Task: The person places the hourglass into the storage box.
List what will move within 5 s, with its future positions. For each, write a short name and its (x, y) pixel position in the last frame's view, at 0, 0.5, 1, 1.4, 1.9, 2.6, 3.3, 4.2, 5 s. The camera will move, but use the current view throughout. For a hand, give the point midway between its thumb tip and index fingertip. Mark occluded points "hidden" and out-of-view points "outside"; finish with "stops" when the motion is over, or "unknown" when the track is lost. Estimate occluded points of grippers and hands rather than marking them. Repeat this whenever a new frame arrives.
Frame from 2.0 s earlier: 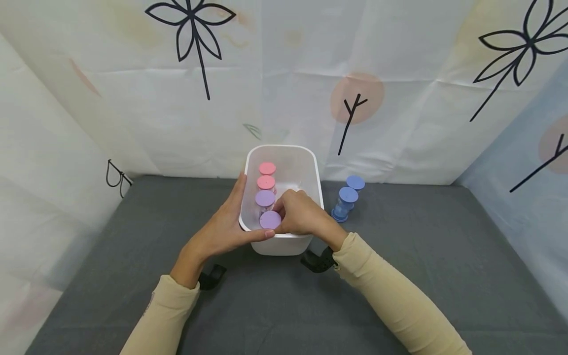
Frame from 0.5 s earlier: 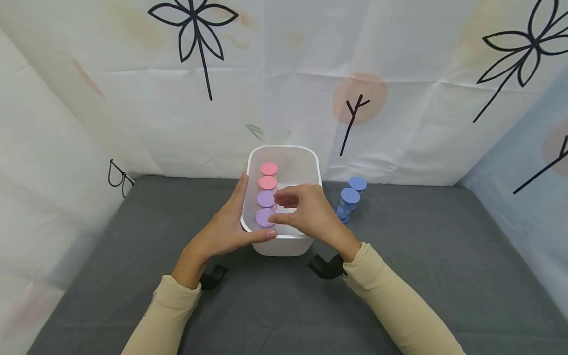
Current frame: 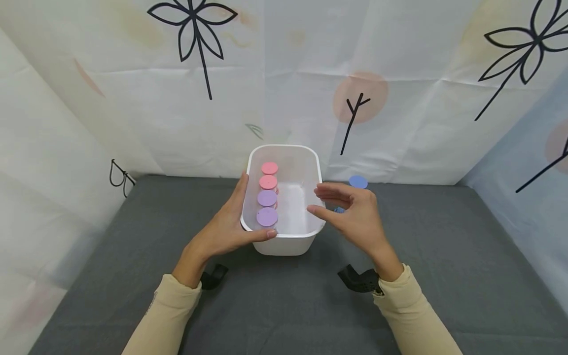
blue hourglass: (346, 205) (346, 205) (346, 205) (343, 204) (338, 203) (353, 189) (328, 171) (295, 176) (292, 181)
right hand: (313, 199) (354, 186) (353, 196) (346, 199) (336, 195) (355, 178) (329, 158) (287, 167) (283, 177)

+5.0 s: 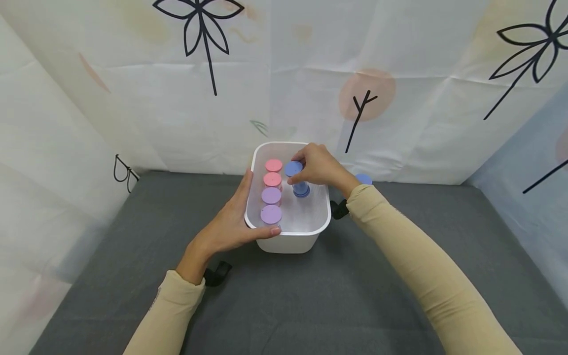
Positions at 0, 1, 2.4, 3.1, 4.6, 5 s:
right hand: (288, 174) (286, 175) (350, 174) (366, 177) (366, 171) (351, 179)

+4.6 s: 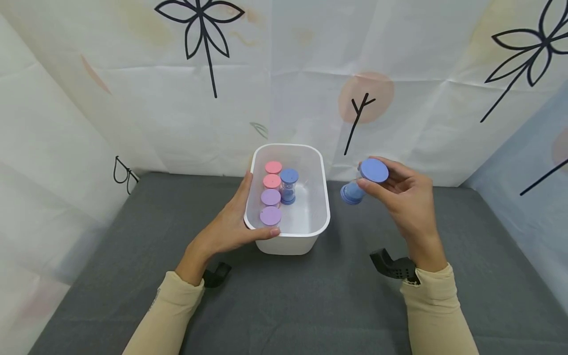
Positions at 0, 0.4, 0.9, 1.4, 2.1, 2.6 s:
blue hourglass: (363, 182) (348, 188) (307, 202) (304, 210) (297, 210) (290, 213)
right hand: (364, 172) (350, 180) (304, 196) (293, 206) (286, 210) (287, 214)

